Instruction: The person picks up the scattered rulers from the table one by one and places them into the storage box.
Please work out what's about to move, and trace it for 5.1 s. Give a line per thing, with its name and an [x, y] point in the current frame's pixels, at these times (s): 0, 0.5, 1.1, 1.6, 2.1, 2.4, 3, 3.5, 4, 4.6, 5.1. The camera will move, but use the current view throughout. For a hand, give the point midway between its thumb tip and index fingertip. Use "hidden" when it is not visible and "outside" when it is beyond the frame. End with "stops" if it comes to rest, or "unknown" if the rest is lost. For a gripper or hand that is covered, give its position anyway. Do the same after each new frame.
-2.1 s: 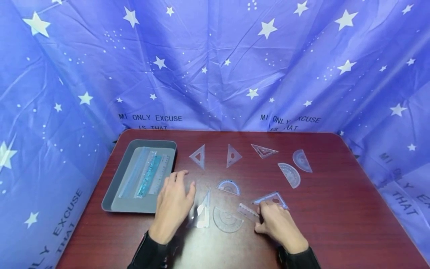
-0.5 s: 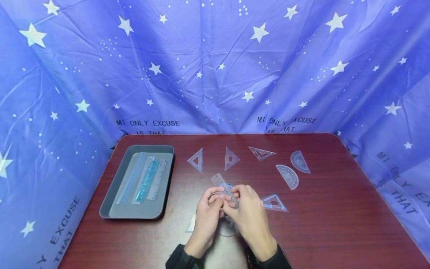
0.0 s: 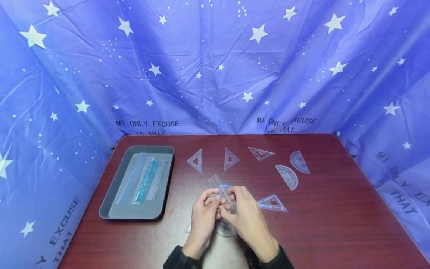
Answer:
clear straight ruler: [224, 195] [218, 197] [181, 187] [147, 173] [145, 178] [144, 178] hidden hidden [136, 181] stops
left hand: [224, 195] [218, 191] [181, 174] [149, 163] [145, 171] [142, 174] [154, 159] [173, 160] [188, 171] [194, 177] [198, 179]
right hand: [228, 201] [233, 206] [263, 216] [270, 220] [273, 221] [272, 221] [271, 216] [258, 208] [232, 214] [225, 227] [231, 225]

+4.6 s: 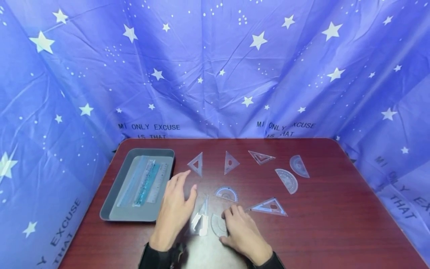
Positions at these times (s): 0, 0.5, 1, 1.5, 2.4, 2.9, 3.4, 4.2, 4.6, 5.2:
large clear protractor: [222, 226] [225, 225] [231, 201] [228, 198] [209, 201] [167, 186] [146, 179] [147, 179] [144, 187] [144, 187]
left hand: [195, 179] [198, 181] [214, 187] [224, 195] [202, 194] [162, 176] [141, 170] [137, 176] [144, 166] [182, 175]
right hand: [225, 230] [230, 228] [236, 203] [231, 202] [235, 201] [239, 206] [242, 209] [244, 209] [242, 201] [229, 187]

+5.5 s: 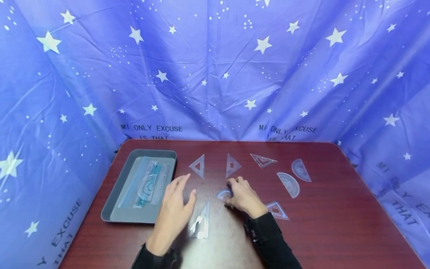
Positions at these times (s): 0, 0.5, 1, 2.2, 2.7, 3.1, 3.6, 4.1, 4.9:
small blue-edged protractor: [226, 195] [226, 196] [226, 196] [232, 187] [221, 196] [217, 197] [205, 188] [171, 175] [148, 182]
left hand: [194, 183] [197, 188] [199, 189] [205, 191] [215, 191] [217, 190] [205, 181] [170, 168] [146, 181]
right hand: [229, 193] [231, 197] [234, 197] [239, 186] [230, 194] [227, 194] [227, 193] [243, 190] [287, 180]

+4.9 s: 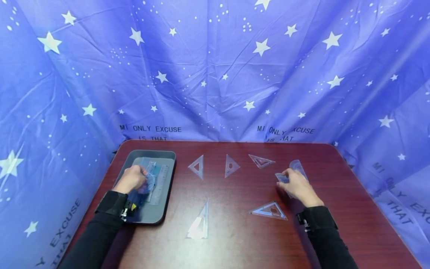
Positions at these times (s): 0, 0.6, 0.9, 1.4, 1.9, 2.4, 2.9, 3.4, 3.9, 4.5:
frosted clear protractor: [284, 182] [287, 184] [286, 185] [286, 184] [286, 186] [279, 176] [251, 184] [233, 199] [227, 200] [222, 199]
left hand: [146, 181] [147, 168] [153, 165] [169, 172] [180, 183] [190, 186] [200, 188] [217, 188] [224, 192] [220, 191]
right hand: [285, 180] [291, 180] [289, 183] [289, 183] [293, 180] [285, 170] [258, 176] [240, 194] [234, 196] [233, 195]

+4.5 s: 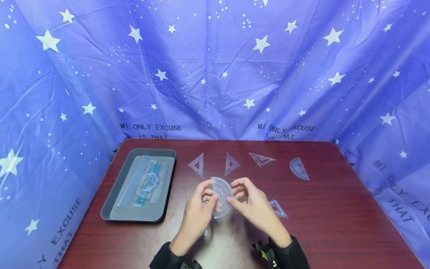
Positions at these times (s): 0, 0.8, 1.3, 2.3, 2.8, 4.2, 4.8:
frosted clear protractor: [221, 197] [155, 173] [137, 183] [133, 190] hidden [128, 192] [128, 192]
left hand: [219, 189] [153, 166] [133, 177] [126, 186] [152, 166] [205, 187] [202, 189]
right hand: [232, 194] [262, 198] [268, 202] [268, 202] [269, 200] [302, 168] [299, 169]

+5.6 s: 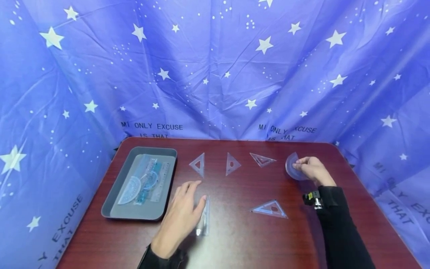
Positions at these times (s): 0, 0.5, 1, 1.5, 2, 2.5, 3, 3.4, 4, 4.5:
frosted bluish protractor: [294, 167] [275, 172] [250, 190] [236, 199] [231, 199] [204, 191] [161, 180] [157, 191] [153, 194] hidden
left hand: [205, 189] [208, 190] [219, 192] [231, 194] [230, 195] [202, 186] [160, 173] [157, 183] [159, 183] [170, 173]
right hand: [299, 167] [279, 170] [255, 189] [239, 196] [235, 197] [245, 197] [259, 202] [265, 202] [269, 202] [272, 202]

